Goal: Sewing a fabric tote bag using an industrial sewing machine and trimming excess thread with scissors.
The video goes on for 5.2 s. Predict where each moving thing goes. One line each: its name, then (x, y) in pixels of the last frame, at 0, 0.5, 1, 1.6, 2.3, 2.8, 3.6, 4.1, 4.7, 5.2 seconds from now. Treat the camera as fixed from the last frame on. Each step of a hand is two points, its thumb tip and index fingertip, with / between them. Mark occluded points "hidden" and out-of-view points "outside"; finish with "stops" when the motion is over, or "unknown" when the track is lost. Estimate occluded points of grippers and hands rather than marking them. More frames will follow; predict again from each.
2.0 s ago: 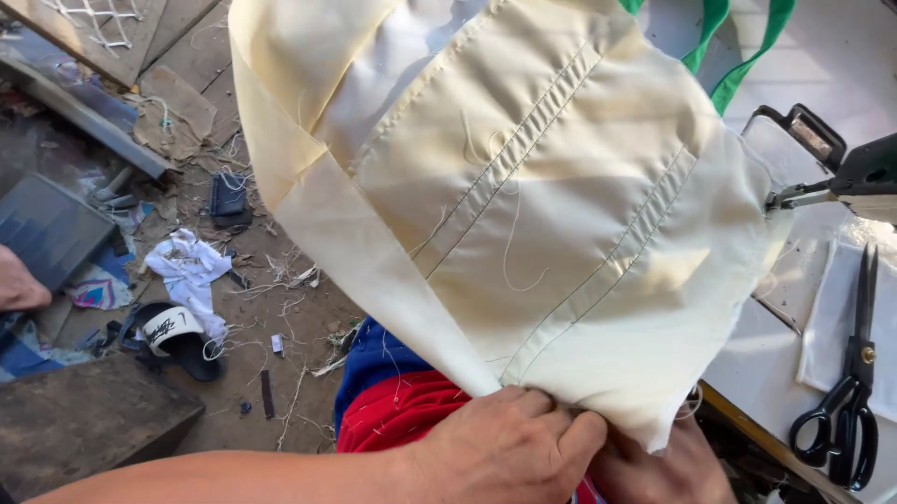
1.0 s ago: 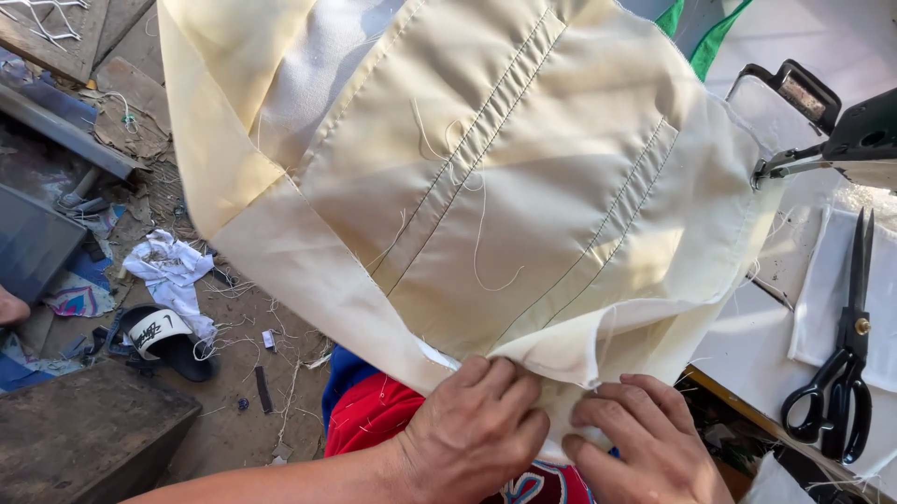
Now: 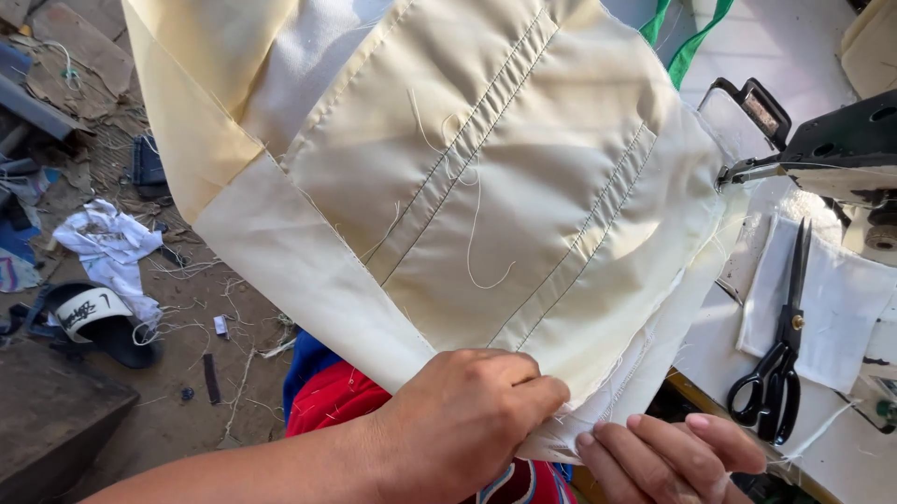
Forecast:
cream tote bag with green handles: (491, 189) (494, 190) (499, 188) (495, 185) (512, 179) (529, 179) (585, 184) (574, 183) (569, 180) (547, 171)
right hand: (632, 446)/(589, 435) (606, 439)/(586, 436) (593, 414)/(566, 391) (597, 408)/(571, 399) (659, 467)/(630, 449) (561, 461)/(547, 436) (575, 480)/(574, 441) (554, 491)/(557, 450) (580, 484)/(571, 444) (567, 473)/(563, 451)

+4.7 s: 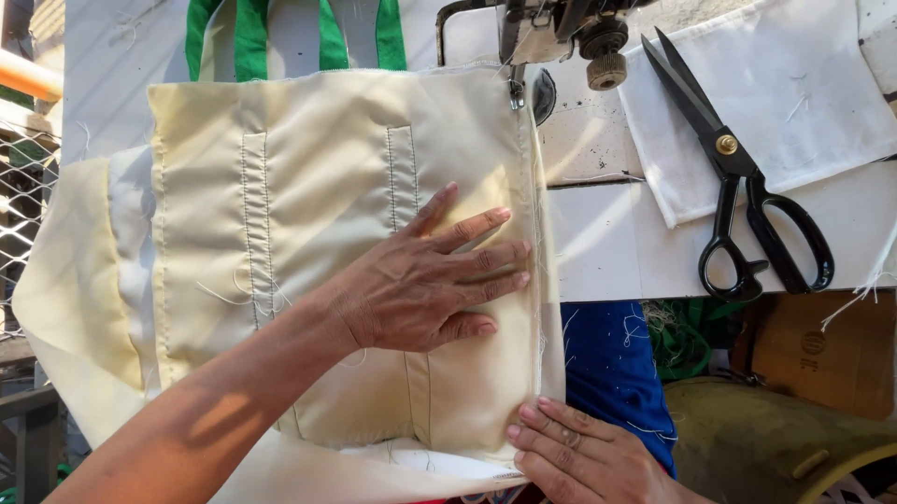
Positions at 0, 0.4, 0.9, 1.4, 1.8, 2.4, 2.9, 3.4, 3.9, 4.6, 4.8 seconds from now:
cream tote bag with green handles: (322, 259) (317, 256) (332, 231) (327, 200) (315, 156) (318, 136) (315, 126) (300, 42) (311, 96) stops
left hand: (496, 326)/(527, 278) (493, 335)/(530, 276) (505, 317)/(540, 276) (488, 262)/(527, 221) (481, 237)/(509, 194) (486, 310)/(509, 279) (478, 269)/(501, 236) (475, 178)/(496, 171) (512, 279)/(516, 278) (500, 235)/(481, 233) (507, 230)/(490, 225)

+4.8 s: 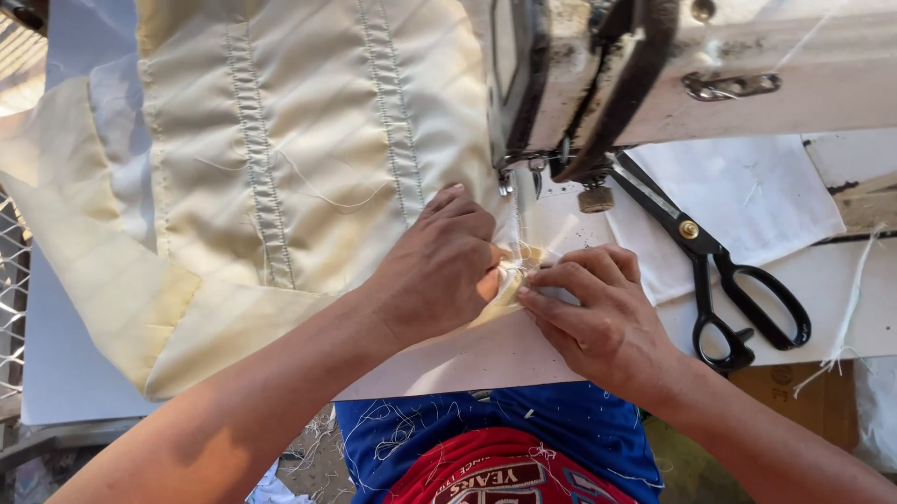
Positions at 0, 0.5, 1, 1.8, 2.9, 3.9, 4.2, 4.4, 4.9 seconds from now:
cream tote bag with green handles: (315, 147) (318, 151) (325, 153) (316, 161) (310, 142) (295, 120) (286, 125) (292, 134) (272, 150)
left hand: (502, 276)/(484, 270) (497, 270)/(490, 272) (494, 278)/(503, 264) (497, 290)/(508, 265) (478, 207)/(487, 204) (464, 205)/(485, 178) (445, 240)/(426, 185) (445, 240)/(425, 183) (372, 358)/(346, 325)
right hand: (530, 309)/(518, 301) (521, 302)/(506, 295) (530, 309)/(510, 296) (553, 308)/(515, 297) (508, 270)/(502, 227) (520, 264)/(509, 222) (520, 268)/(508, 218) (517, 271)/(501, 225) (513, 267)/(499, 222)

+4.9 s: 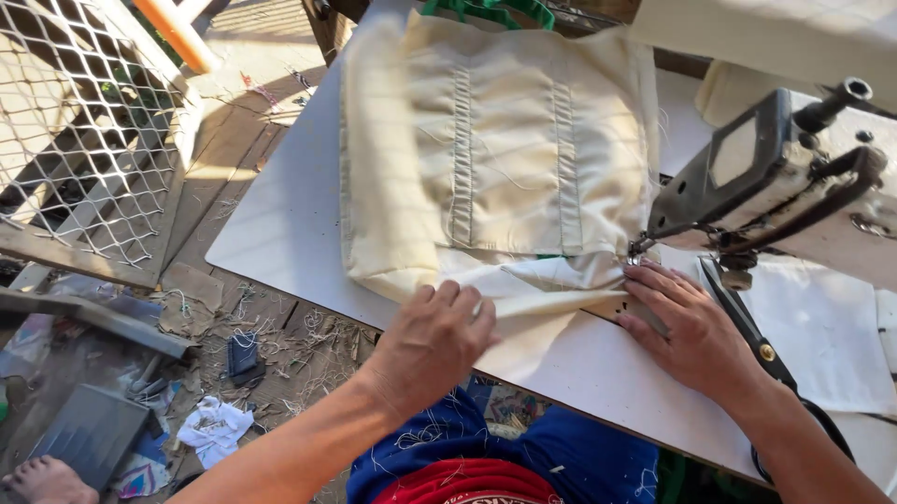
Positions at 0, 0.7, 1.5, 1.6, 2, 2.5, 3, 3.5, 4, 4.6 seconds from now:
cream tote bag with green handles: (498, 161) (502, 162) (510, 168) (511, 164) (531, 168) (515, 169) (528, 157) (519, 158) (520, 151) (527, 151)
left hand: (493, 335)/(483, 302) (518, 220)/(511, 224) (558, 256)/(576, 214) (567, 249)/(588, 224) (610, 245)/(619, 234) (582, 307)/(564, 269) (614, 254)/(656, 254) (618, 271)/(612, 263) (609, 247)/(610, 254) (595, 262)/(592, 268)
right hand: (621, 320)/(622, 283) (574, 333)/(566, 309) (582, 328)/(583, 318) (583, 327)/(590, 319) (584, 328)/(578, 303) (590, 320)/(580, 301) (591, 323)/(594, 312) (587, 330)/(586, 316) (581, 321)/(580, 305) (588, 318)/(581, 308)

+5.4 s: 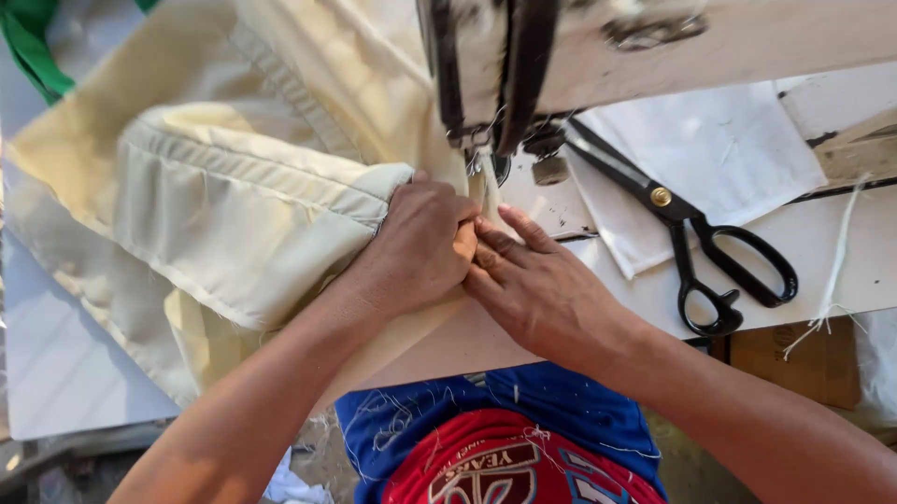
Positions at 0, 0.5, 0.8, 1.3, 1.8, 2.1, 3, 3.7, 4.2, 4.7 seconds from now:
cream tote bag with green handles: (252, 182) (267, 182) (249, 194) (277, 187) (272, 188) (280, 201) (268, 189) (251, 215) (221, 222) (194, 260)
left hand: (475, 224)/(463, 244) (467, 246)/(480, 243) (470, 219)/(483, 175) (496, 226)/(486, 245) (477, 252)/(487, 233) (480, 243)/(488, 217) (477, 201)/(496, 188) (269, 349)/(261, 293) (274, 456)/(260, 388) outside
right hand: (469, 281)/(450, 263) (487, 277)/(463, 254) (488, 257)/(463, 241) (490, 271)/(484, 268) (491, 261)/(483, 255) (494, 258)/(485, 252) (499, 242)/(478, 225) (440, 333)/(427, 284) (396, 367)/(406, 361) (368, 420)/(354, 413)

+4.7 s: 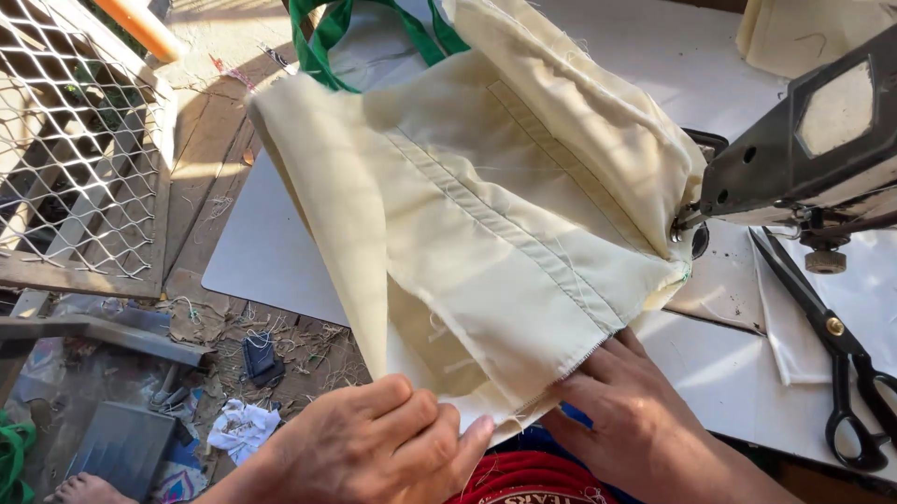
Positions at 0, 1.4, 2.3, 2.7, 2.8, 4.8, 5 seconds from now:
cream tote bag with green handles: (491, 210) (492, 247) (504, 254) (465, 245) (461, 248) (488, 295) (508, 300)
left hand: (471, 441)/(491, 431) (452, 482)/(434, 463) (496, 396)/(505, 385) (491, 437)/(496, 429) (490, 446)/(503, 431) unknown
right hand: (540, 404)/(536, 391) (544, 473)/(548, 477) (530, 472)/(525, 461) outside/(514, 433) (531, 447)/(519, 437) outside outside

